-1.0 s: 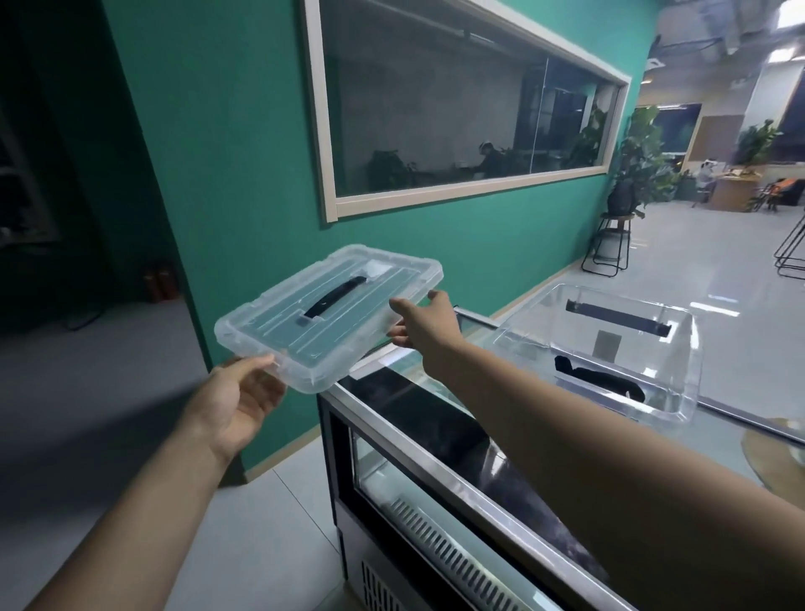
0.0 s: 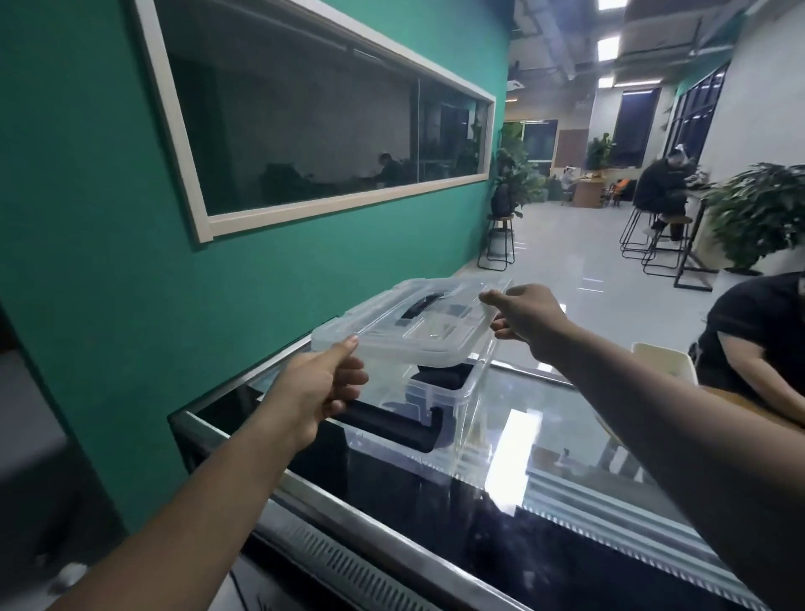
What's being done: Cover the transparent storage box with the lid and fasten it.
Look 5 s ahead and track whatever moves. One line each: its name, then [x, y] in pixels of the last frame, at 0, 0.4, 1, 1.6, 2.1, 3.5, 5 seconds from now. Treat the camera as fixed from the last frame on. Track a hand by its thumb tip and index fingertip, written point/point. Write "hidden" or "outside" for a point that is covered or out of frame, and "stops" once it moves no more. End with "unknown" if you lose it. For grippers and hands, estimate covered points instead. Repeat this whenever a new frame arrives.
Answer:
clear plastic lid with black handle: [415, 317] [419, 327] [418, 330] [421, 330] [377, 343] [382, 330] [387, 327]
transparent storage box with black latches: [415, 401] [415, 401] [415, 401] [422, 400] [383, 414] [389, 397] [395, 393]
left hand: [356, 337]/[359, 364] [343, 340]/[327, 361] [339, 331]/[336, 341] [326, 304]/[314, 323] [300, 343]/[288, 359] [318, 349]/[292, 326] [312, 345]/[278, 319]
right hand: [482, 296]/[490, 313] [486, 311]/[499, 321] [491, 313]/[496, 311] [465, 334]/[476, 350] [395, 363]/[393, 380] [454, 326]/[467, 330] [457, 328]/[463, 314]

